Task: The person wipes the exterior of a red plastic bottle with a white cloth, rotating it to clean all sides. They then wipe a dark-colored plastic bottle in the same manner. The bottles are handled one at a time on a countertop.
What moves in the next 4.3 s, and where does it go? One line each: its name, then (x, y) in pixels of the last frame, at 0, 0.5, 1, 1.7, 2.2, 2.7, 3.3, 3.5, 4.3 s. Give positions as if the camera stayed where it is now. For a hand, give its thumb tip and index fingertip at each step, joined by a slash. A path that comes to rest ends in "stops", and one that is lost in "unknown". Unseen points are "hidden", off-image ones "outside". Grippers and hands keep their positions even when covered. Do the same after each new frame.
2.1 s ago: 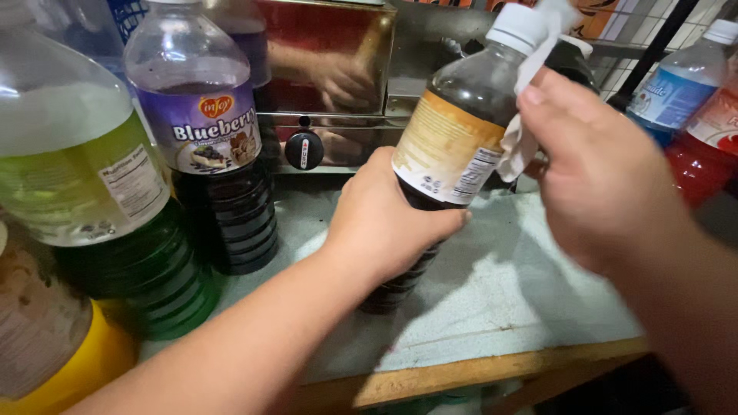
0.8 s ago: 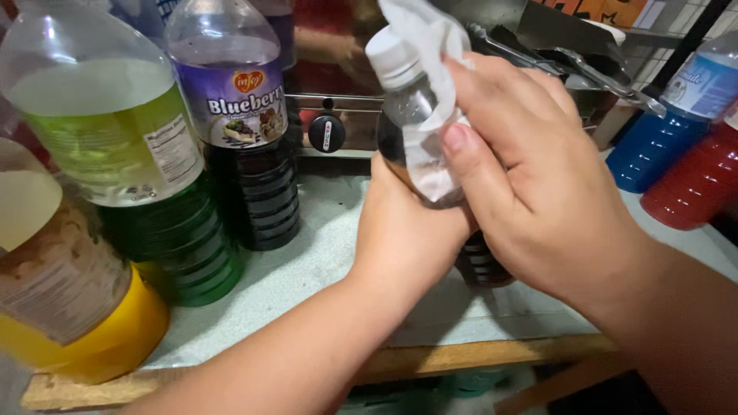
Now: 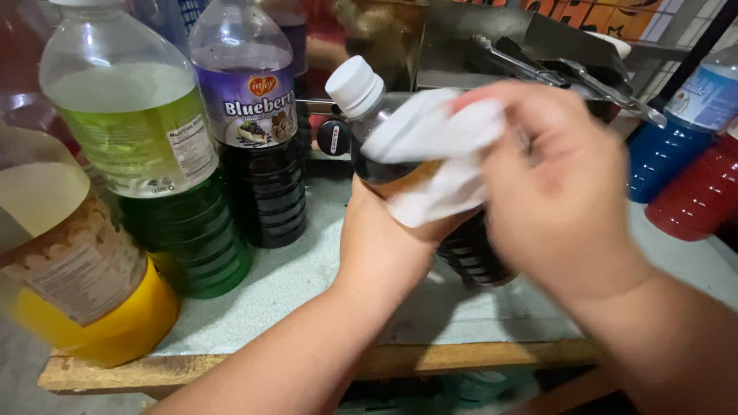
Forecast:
dark syrup bottle with orange label: (421, 179) (417, 180) (415, 182) (433, 192) (390, 204) (393, 205) (404, 199) (411, 199) (426, 202)
white cloth: (436, 150) (442, 197) (441, 194) (471, 233) (410, 217) (441, 263) (430, 224) (439, 229) (452, 250)
left hand: (475, 193)/(420, 142) (473, 206)/(415, 150) (449, 212)/(432, 161) (392, 119)/(400, 143) (368, 127)/(393, 157) (371, 89)/(422, 122) (386, 105)/(416, 121) (392, 100)/(415, 132) (390, 113)/(400, 149)
right hand: (483, 122)/(461, 100) (417, 116)/(405, 90) (444, 129)/(433, 103) (482, 155)/(463, 159) (412, 169)/(404, 134) (394, 150)/(371, 131) (426, 152)/(413, 115) (453, 151)/(433, 130) (457, 153)/(438, 151)

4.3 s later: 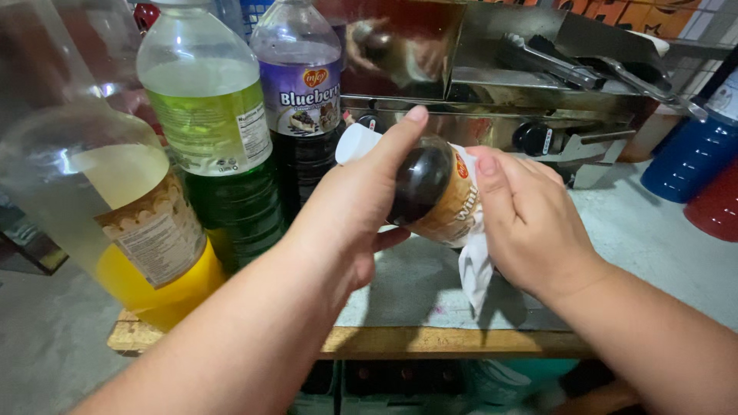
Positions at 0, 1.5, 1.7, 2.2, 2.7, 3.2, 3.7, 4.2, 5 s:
dark syrup bottle with orange label: (450, 202) (432, 206) (405, 199) (434, 201) (445, 202) (437, 199) (459, 203) (457, 199) (454, 212)
white cloth: (475, 248) (463, 253) (427, 182) (464, 190) (492, 272) (470, 229) (519, 262) (489, 266) (496, 269)
left hand: (416, 116)/(425, 151) (370, 120)/(384, 129) (368, 119)/(381, 132) (376, 119)/(384, 124) (406, 120)/(415, 123) (381, 125)/(384, 138) (401, 130)/(418, 121) (397, 121)/(409, 122) (375, 121)/(398, 140)
right hand: (481, 153)/(461, 152) (455, 169)/(441, 152) (432, 196)/(432, 134) (470, 227)/(466, 176) (459, 176)/(454, 141) (463, 274)/(490, 189) (491, 249)/(466, 194) (461, 259)/(469, 181) (484, 248)/(480, 195)

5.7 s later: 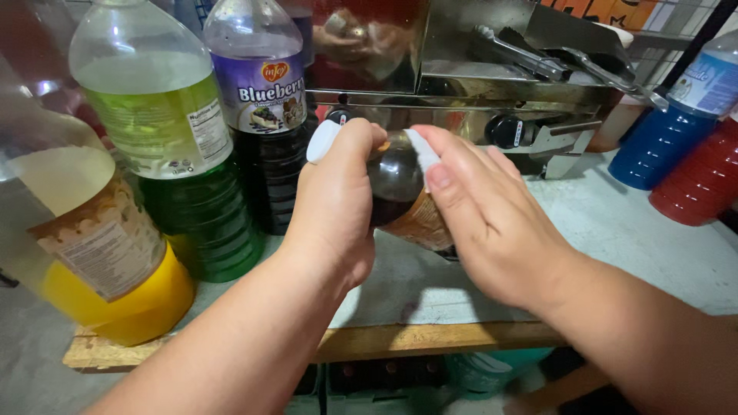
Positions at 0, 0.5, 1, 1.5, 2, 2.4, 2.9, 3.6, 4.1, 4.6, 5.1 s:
dark syrup bottle with orange label: (417, 207) (389, 199) (448, 205) (442, 207) (459, 198) (456, 200) (447, 197) (462, 205) (446, 200) (451, 205) (457, 206)
white cloth: (423, 152) (406, 158) (493, 170) (491, 239) (516, 255) (497, 244) (466, 241) (407, 181) (473, 262) (489, 246) (501, 253)
left hand: (371, 131)/(384, 139) (376, 136)/(389, 142) (373, 134)/(392, 130) (360, 135)/(379, 135) (401, 108)/(421, 107) (389, 120)/(401, 142) (389, 130)/(402, 146) (376, 111)/(407, 133) (378, 131)/(391, 145) (380, 132)/(384, 144) (385, 137)/(404, 146)
right hand: (436, 172)/(419, 132) (409, 185)/(402, 132) (507, 164)/(484, 156) (487, 279)/(503, 208) (474, 272)/(474, 169) (462, 266)/(492, 177) (484, 177)/(469, 151) (399, 240)/(391, 161) (444, 262)/(475, 164) (462, 266)/(484, 175) (481, 261)/(499, 191)

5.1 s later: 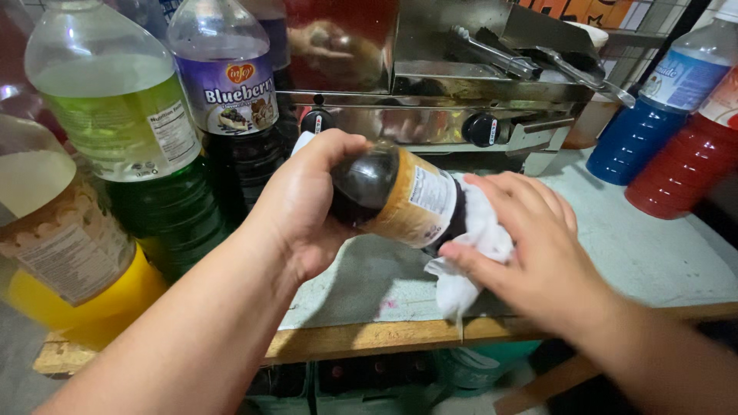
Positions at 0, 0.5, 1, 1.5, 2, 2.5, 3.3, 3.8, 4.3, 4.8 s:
dark syrup bottle with orange label: (429, 203) (439, 197) (427, 206) (415, 195) (407, 197) (402, 198) (409, 203) (407, 203) (398, 208) (401, 209)
white cloth: (475, 248) (493, 246) (496, 240) (507, 167) (508, 126) (461, 222) (471, 189) (453, 178) (444, 264) (482, 231)
left hand: (353, 135)/(374, 145) (379, 112)/(405, 125) (349, 128)/(368, 141) (338, 121)/(352, 124) (328, 128)/(340, 135) (321, 132)/(335, 136) (338, 106)/(369, 146) (337, 118)/(354, 141) (323, 131)/(348, 151) (327, 129)/(346, 151)
right hand: (455, 257)/(471, 186) (463, 265)/(449, 188) (468, 252)/(463, 184) (518, 120)/(512, 135) (534, 101)/(511, 109) (475, 251)/(452, 200) (466, 195)/(454, 179) (462, 190)/(443, 164) (452, 272)/(431, 229) (495, 255)/(475, 204)

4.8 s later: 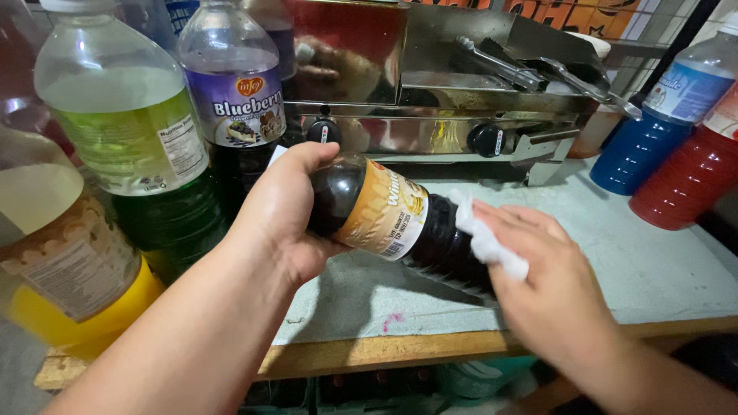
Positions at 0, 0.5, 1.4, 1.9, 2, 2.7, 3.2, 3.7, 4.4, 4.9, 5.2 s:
dark syrup bottle with orange label: (404, 217) (398, 214) (405, 205) (430, 200) (431, 200) (394, 199) (427, 204) (400, 203) (396, 213) (403, 191) (421, 194)
white cloth: (484, 240) (482, 243) (474, 204) (474, 176) (478, 176) (468, 205) (477, 178) (486, 207) (478, 197) (487, 222) (479, 187)
left hand: (330, 135)/(349, 158) (323, 136)/(340, 153) (319, 129)/(348, 150) (361, 121)/(391, 127) (364, 108)/(392, 129) (312, 126)/(340, 147) (374, 113)/(397, 123) (333, 122)/(352, 159) (311, 123)/(336, 144) (333, 113)/(343, 120) (362, 112)/(373, 102)
right hand: (498, 264)/(478, 212) (493, 264)/(480, 240) (491, 231)/(472, 201) (487, 191)/(480, 179) (487, 191)/(483, 177) (470, 224)/(466, 203) (486, 187)/(472, 187) (492, 219)/(488, 205) (492, 212)/(483, 196) (494, 241)/(487, 212) (497, 198)/(481, 187)

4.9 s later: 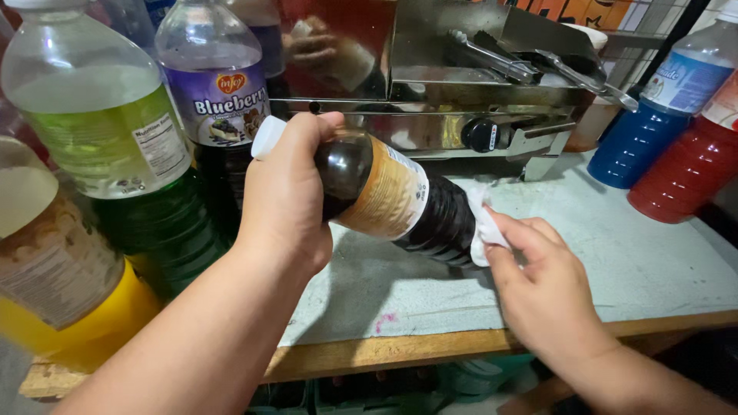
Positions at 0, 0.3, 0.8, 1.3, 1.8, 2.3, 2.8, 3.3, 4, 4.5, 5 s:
dark syrup bottle with orange label: (398, 196) (415, 199) (391, 206) (383, 201) (386, 202) (403, 206) (391, 200) (380, 203) (383, 210) (383, 219) (382, 197)
white cloth: (484, 225) (476, 189) (461, 193) (462, 208) (472, 211) (466, 188) (481, 215) (472, 203) (467, 193) (477, 203) (467, 198)
left hand: (325, 118)/(335, 124) (353, 117)/(366, 106) (323, 113)/(340, 151) (308, 126)/(329, 137) (316, 132)/(332, 143) (340, 148)/(350, 132) (323, 115)/(332, 156) (312, 123)/(317, 151) (307, 116)/(339, 166) (294, 127)/(326, 162) (305, 125)/(320, 139)
right hand: (492, 244)/(485, 215) (495, 200)/(478, 189) (479, 216)/(466, 194) (478, 234)/(464, 201) (489, 234)/(472, 200) (489, 200)/(468, 191) (488, 234)/(479, 207) (484, 220)/(474, 198) (486, 210)/(474, 195) (495, 221)/(480, 199) (479, 216)/(468, 191)

